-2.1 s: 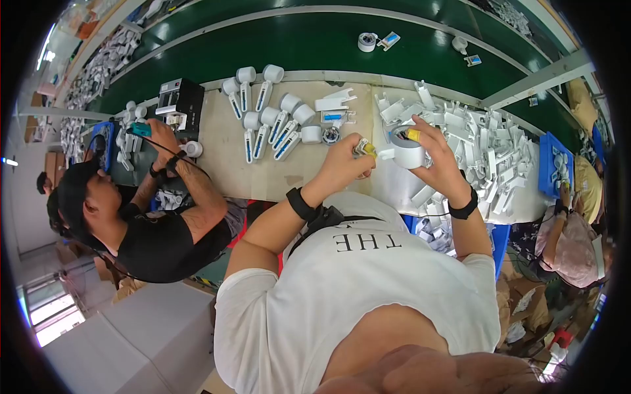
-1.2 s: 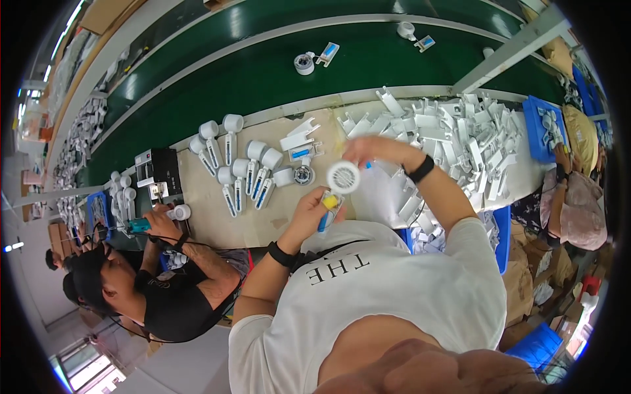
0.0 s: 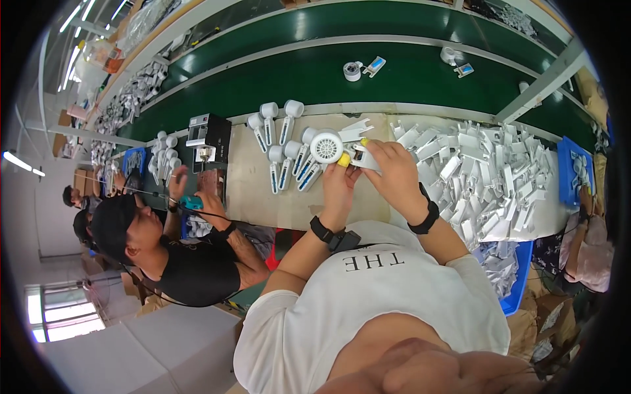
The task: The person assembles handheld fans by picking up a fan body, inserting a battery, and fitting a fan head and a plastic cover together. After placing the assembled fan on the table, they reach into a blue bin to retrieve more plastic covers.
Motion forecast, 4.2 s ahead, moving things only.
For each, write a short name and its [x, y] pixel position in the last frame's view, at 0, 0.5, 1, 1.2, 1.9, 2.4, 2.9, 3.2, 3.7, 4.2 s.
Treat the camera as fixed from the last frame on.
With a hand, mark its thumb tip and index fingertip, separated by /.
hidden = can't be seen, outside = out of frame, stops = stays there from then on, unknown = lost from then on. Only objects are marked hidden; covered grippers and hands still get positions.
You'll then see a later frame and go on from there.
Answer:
white handheld fan with blue battery: [338, 152] [332, 153] [327, 148] [328, 142] [259, 170] stops
white handheld fan with blue battery: [360, 70] [360, 70] [360, 70] [360, 70] [341, 79] [355, 132] [368, 163] [380, 198] [397, 189] [397, 195]
left hand: [343, 157]/[347, 147] [345, 157]/[347, 147] [338, 149]/[342, 136] [340, 148]/[345, 135] [264, 180]/[253, 177] [349, 137]/[354, 135] [354, 148]/[366, 151] [372, 177]/[383, 180] [378, 196]/[380, 190] [383, 211]/[382, 197]
right hand: [369, 170]/[370, 143] [357, 171]/[358, 146] [373, 168]/[379, 171] [370, 175]/[379, 174] [353, 79]/[347, 70] [362, 132]/[363, 121] [382, 203]/[377, 178] [400, 213]/[391, 165] [415, 191]/[412, 171] [415, 201]/[400, 171]

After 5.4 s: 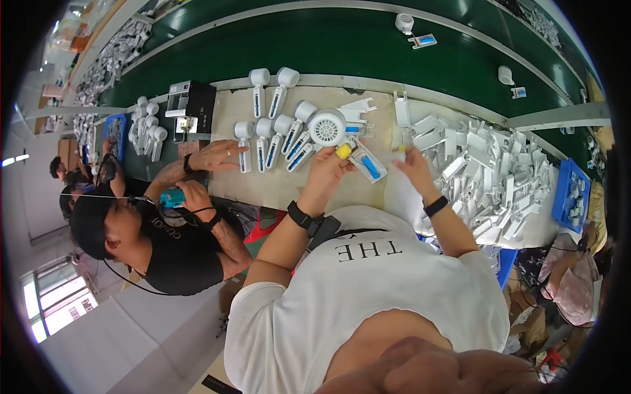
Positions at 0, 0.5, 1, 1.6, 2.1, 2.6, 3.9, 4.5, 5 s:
white handheld fan with blue battery: [342, 142] [341, 156] [343, 167] [335, 182] [324, 171] [339, 157] [231, 148] stops
white handheld fan with blue battery: [411, 32] [411, 32] [411, 32] [411, 32] [411, 32] [411, 32] [360, 117] [376, 201] [385, 202]
white plastic handle cover: hidden [362, 182] [378, 187] [370, 185] [360, 178] [366, 174] hidden hidden hidden
left hand: [343, 148]/[352, 139] [341, 155]/[351, 146] [345, 163]/[354, 153] [338, 172]/[350, 155] [334, 162]/[337, 148] [344, 157]/[349, 145] [347, 117]/[358, 117] [356, 172]/[372, 167] [364, 195]/[374, 191]
right hand: [394, 163]/[397, 152] [374, 196]/[370, 183] [380, 204]/[383, 177] [374, 203]/[375, 177] [380, 186]/[385, 167] [370, 189]/[376, 188] [364, 132]/[370, 130] [395, 209]/[387, 167] [398, 187]/[406, 174]

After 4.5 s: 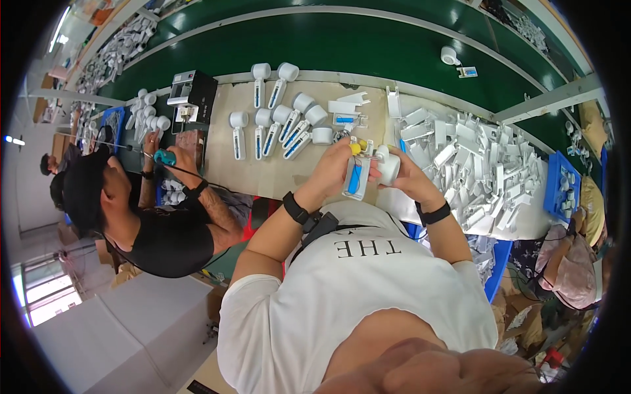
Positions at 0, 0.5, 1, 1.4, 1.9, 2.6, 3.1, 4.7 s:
white handheld fan with blue battery: [375, 165] [371, 175] [363, 176] [362, 188] [392, 188] [355, 98] [349, 101] [226, 116]
white handheld fan with blue battery: [456, 62] [456, 62] [456, 62] [456, 62] [456, 62] [456, 62] [456, 62] [403, 54]
white plastic handle cover: [393, 102] [393, 102] [393, 102] [393, 102] [393, 102] [387, 99] [365, 136] hidden
left hand: [353, 146]/[368, 143] [362, 168]/[370, 166] [366, 176]/[364, 169] [368, 185]/[365, 169] [365, 197]/[362, 188] [343, 135]/[350, 132] [337, 127]/[342, 120] [229, 140]/[223, 137]
right hand: [391, 183]/[381, 149] [393, 164]/[401, 147] [396, 161]/[400, 155] [406, 182]/[397, 147] [386, 183]/[377, 162] [390, 107]/[397, 92] [368, 149]/[369, 118] [410, 73]/[407, 61]

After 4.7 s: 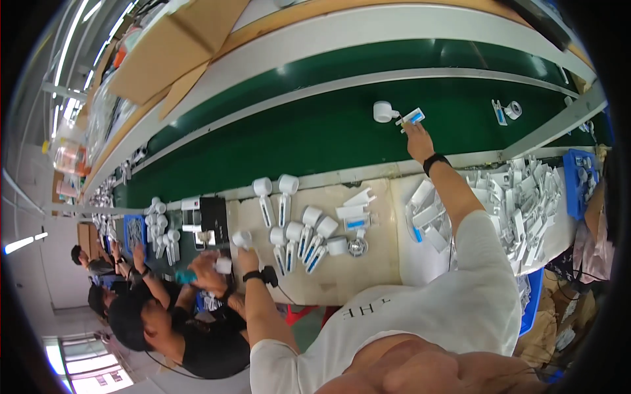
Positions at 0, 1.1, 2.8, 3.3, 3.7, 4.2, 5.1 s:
white handheld fan with blue battery: [243, 241] [229, 290] hidden hidden hidden hidden hidden
white handheld fan with blue battery: [396, 115] [385, 281] [415, 278] [413, 278] [408, 264] [406, 257] [403, 259]
left hand: [252, 250]/[245, 248] [377, 272]/[385, 267] [389, 300]/[385, 290] [391, 299]/[383, 287] [387, 292]/[388, 284] [382, 283]/[382, 273] [382, 281]/[382, 272]
right hand: [409, 138]/[403, 125] [411, 287]/[419, 263] [425, 298]/[431, 270] [427, 296]/[428, 270] [423, 286]/[420, 250] [418, 283]/[421, 244] [415, 286]/[418, 249]

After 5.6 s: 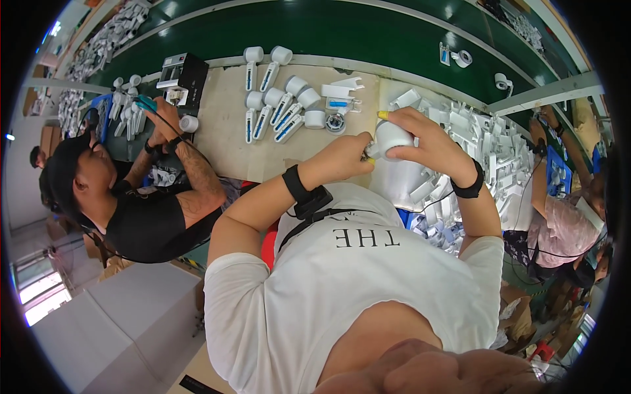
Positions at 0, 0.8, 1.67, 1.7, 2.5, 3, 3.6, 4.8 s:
white handheld fan with blue battery: [385, 143] [370, 136] [339, 119] [340, 120] [337, 121] [317, 103] [313, 101] [237, 102]
white handheld fan with blue battery: [456, 57] [456, 57] [456, 57] [456, 57] [456, 57] [456, 57] [456, 57] [377, 92]
white plastic handle cover: hidden hidden [435, 124] [435, 124] [370, 133] [358, 124] [348, 120] hidden
left hand: [370, 164]/[365, 149] [363, 153]/[362, 149] [347, 124]/[355, 117] [348, 125]/[356, 117] [345, 125]/[350, 115] [335, 109]/[337, 96] [328, 99]/[330, 88] [346, 98]/[355, 91]
right hand: [395, 156]/[387, 119] [378, 131]/[372, 110] [431, 140]/[448, 128] [434, 141]/[448, 129] [373, 145]/[380, 117] [364, 135]/[373, 113] [355, 133]/[356, 135] [394, 111]/[389, 88]

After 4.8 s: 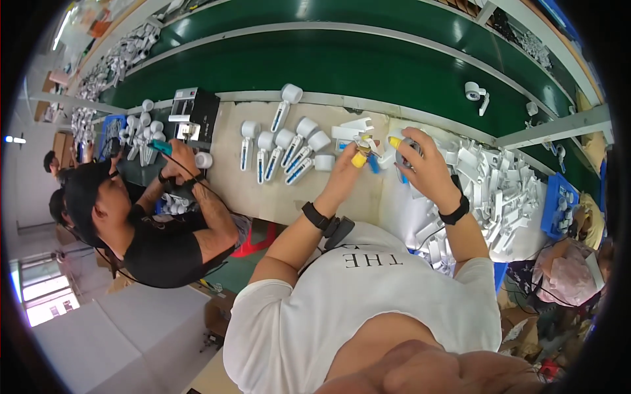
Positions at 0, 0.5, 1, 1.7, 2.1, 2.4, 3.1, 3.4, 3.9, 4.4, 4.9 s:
white handheld fan with blue battery: [385, 155] [387, 208] [396, 213] [395, 212] [390, 213] [368, 189] [354, 169] [342, 175] [339, 191] [341, 189] [353, 179]
white plastic handle cover: hidden hidden hidden hidden hidden [421, 162] [406, 162] [387, 201] [381, 197] [366, 201] [380, 200]
left hand: [355, 150]/[365, 140] [368, 186]/[377, 179] [378, 209]/[382, 203] [382, 222]/[380, 203] [376, 220]/[377, 208] [357, 194]/[362, 192] [346, 169]/[353, 162] [336, 175]/[342, 166] [339, 185]/[344, 177] [350, 182]/[353, 171] [364, 178]/[372, 168]
right hand: [401, 164]/[397, 144] [406, 211]/[406, 179] [408, 209]/[420, 192] [408, 209]/[402, 180] [394, 203]/[389, 179] [401, 186]/[401, 175] [403, 167]/[401, 163] [383, 215]/[386, 211] [375, 203]/[384, 179] [361, 198]/[370, 176] [392, 204]/[391, 206]

